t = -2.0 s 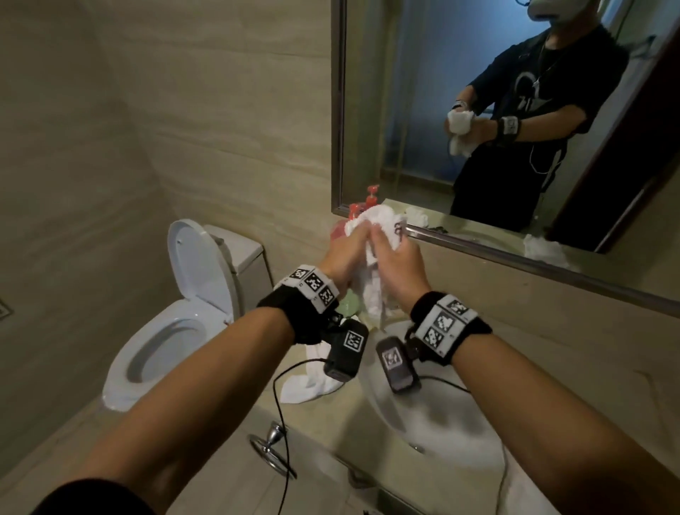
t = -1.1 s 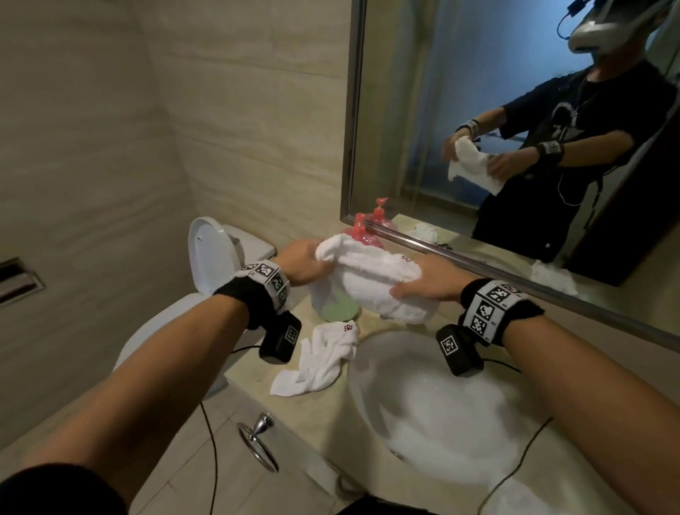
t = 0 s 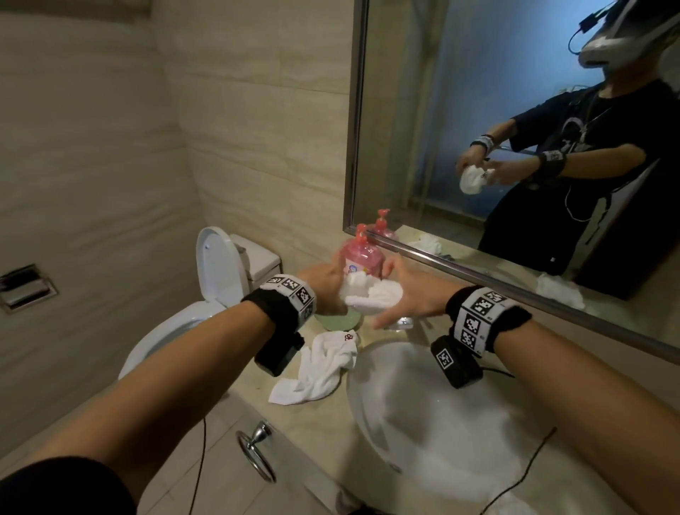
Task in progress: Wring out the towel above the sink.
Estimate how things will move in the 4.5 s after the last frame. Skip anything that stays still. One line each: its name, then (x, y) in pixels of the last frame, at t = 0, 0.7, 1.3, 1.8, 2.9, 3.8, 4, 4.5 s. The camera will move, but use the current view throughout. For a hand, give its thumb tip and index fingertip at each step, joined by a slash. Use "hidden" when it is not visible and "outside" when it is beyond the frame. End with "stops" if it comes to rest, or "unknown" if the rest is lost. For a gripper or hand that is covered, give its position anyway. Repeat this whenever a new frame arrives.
white towel with red flower logo: (371, 293) (370, 307) (376, 298) (380, 315) (379, 301) (378, 292) (383, 288) (373, 292)
left hand: (345, 309)/(345, 256) (362, 275)/(351, 283) (383, 230)/(392, 249) (348, 301)/(342, 292) (353, 305)/(344, 290) (389, 249)/(396, 264) (380, 310)/(368, 292) (350, 280)/(340, 288)
right hand: (372, 321)/(383, 277) (399, 261)/(403, 273) (384, 231)/(371, 257) (386, 301)/(397, 289) (383, 268)/(390, 270) (390, 243)/(379, 267) (389, 251)/(392, 265) (403, 300)/(406, 301)

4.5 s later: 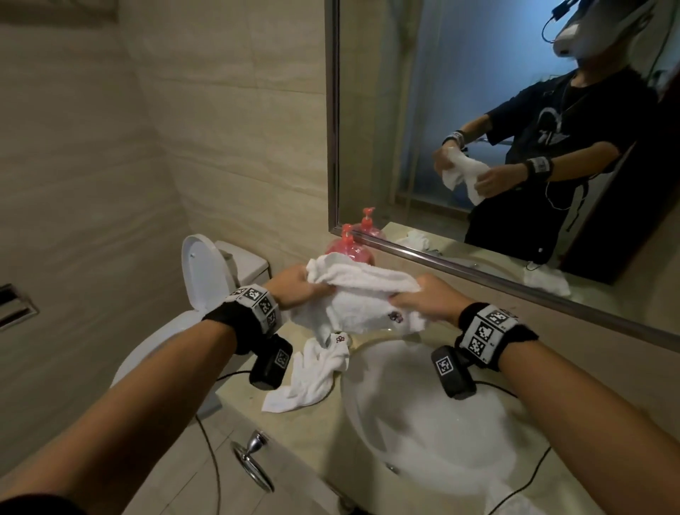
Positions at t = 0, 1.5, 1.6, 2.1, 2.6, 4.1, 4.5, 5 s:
white towel with red flower logo: (359, 294) (362, 311) (364, 309) (364, 310) (361, 324) (361, 292) (361, 288) (367, 320)
left hand: (336, 284)/(326, 292) (348, 284)/(337, 291) (350, 271)/(339, 284) (370, 243)/(378, 263) (331, 301)/(327, 292) (354, 256)/(357, 268) (363, 246)/(371, 265) (326, 310)/(326, 301)
right hand: (391, 300)/(394, 301) (387, 279)/(390, 293) (392, 265)/(396, 280) (375, 237)/(362, 252) (380, 306)/(387, 294) (375, 268)/(377, 273) (363, 243)/(358, 262) (384, 328)/(391, 315)

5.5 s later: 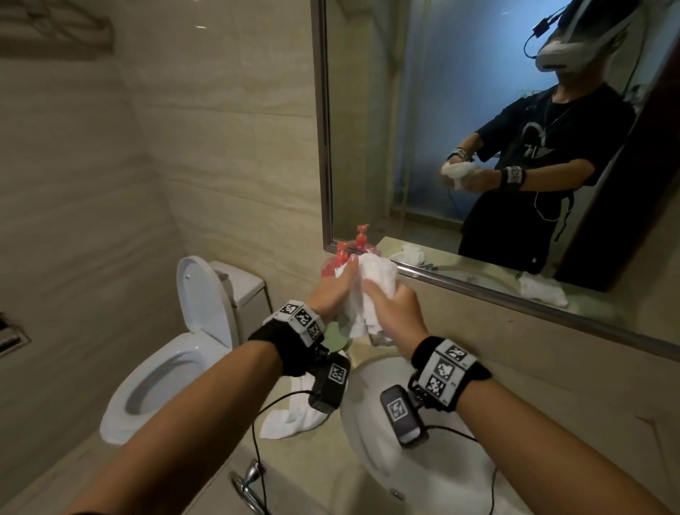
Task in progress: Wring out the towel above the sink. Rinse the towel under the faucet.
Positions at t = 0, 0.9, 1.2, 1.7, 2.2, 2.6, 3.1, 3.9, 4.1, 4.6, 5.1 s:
white towel with red flower logo: (367, 294) (372, 363) (402, 382) (398, 359) (405, 357) (375, 358) (394, 372) (391, 370) (400, 374) (395, 371) (400, 368)
left hand: (360, 255)/(363, 277) (364, 347)/(355, 362) (386, 367)/(382, 366) (392, 352)/(392, 367) (392, 350)/(393, 363) (368, 337)/(365, 349) (386, 354)/(390, 359) (378, 354)/(380, 361) (403, 351)/(404, 355) (386, 352)/(384, 357) (387, 358)/(390, 360)
right hand: (367, 279)/(370, 288) (378, 358)/(385, 356) (427, 387)/(418, 379) (403, 335)/(400, 325) (409, 337)/(405, 329) (381, 362)/(382, 368) (396, 352)/(400, 357) (393, 356)/(390, 355) (396, 360)/(402, 368) (383, 360)/(379, 354) (391, 353)/(393, 353)

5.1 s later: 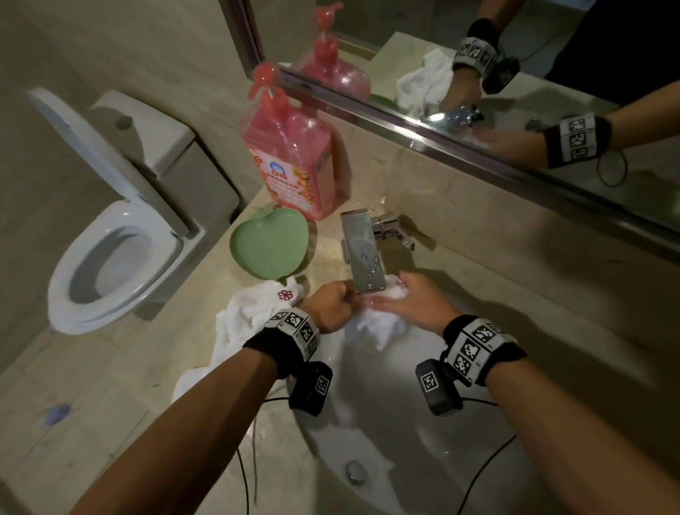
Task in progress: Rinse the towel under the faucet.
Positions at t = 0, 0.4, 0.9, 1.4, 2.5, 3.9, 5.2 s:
white towel with red flower logo: (380, 316) (384, 305) (367, 315) (384, 318) (386, 307) (380, 309) (381, 307)
left hand: (362, 299)/(369, 295) (362, 296)/(377, 291) (346, 295)/(343, 294) (388, 293)/(384, 288) (362, 295)/(364, 308) (362, 297)/(366, 285) (352, 311)/(354, 306)
right hand: (367, 298)/(374, 290) (391, 278)/(391, 285) (366, 294)/(359, 292) (378, 308)/(381, 309) (398, 274)/(389, 281) (386, 298)/(383, 283) (391, 274)/(381, 270)

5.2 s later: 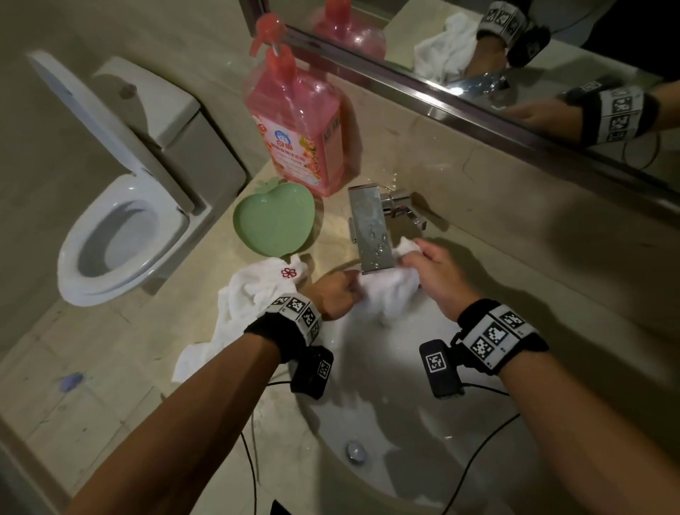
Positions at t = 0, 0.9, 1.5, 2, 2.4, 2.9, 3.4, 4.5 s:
white towel with red flower logo: (388, 289) (402, 283) (364, 300) (383, 303) (376, 311) (376, 305) (399, 308) (376, 292)
left hand: (358, 292)/(360, 287) (366, 271)/(371, 276) (319, 257)/(320, 276) (382, 289)/(381, 301) (351, 287)/(350, 273) (349, 290)/(333, 287) (379, 279)/(389, 283) (356, 308)/(357, 276)
right hand: (400, 254)/(389, 249) (415, 249)/(410, 254) (402, 287)/(415, 277) (365, 319)/(378, 282) (391, 298)/(380, 294) (418, 287)/(404, 284) (433, 284)/(421, 277) (377, 269)/(379, 265)

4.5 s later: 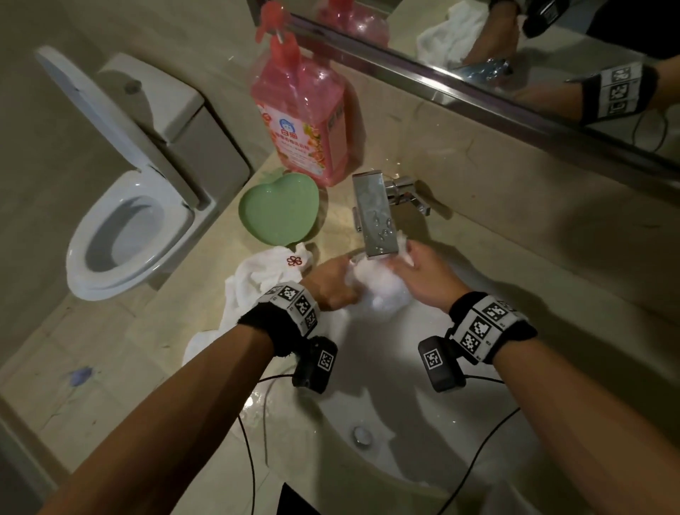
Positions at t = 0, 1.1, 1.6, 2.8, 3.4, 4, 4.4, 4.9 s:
white towel with red flower logo: (380, 279) (357, 279) (406, 270) (380, 280) (397, 276) (393, 282) (390, 271) (377, 288)
left hand: (361, 294)/(362, 264) (331, 265)/(330, 259) (380, 269)/(378, 263) (377, 305)/(369, 258) (385, 288)/(376, 259) (392, 276)/(386, 266) (384, 289)/(373, 255) (370, 288)/(360, 265)
right hand: (382, 255)/(383, 253) (386, 273)/(378, 255) (423, 266)/(430, 265) (393, 272)/(390, 248) (383, 303)/(389, 274) (391, 295)/(390, 276) (383, 293)/(401, 254) (389, 269)/(382, 271)

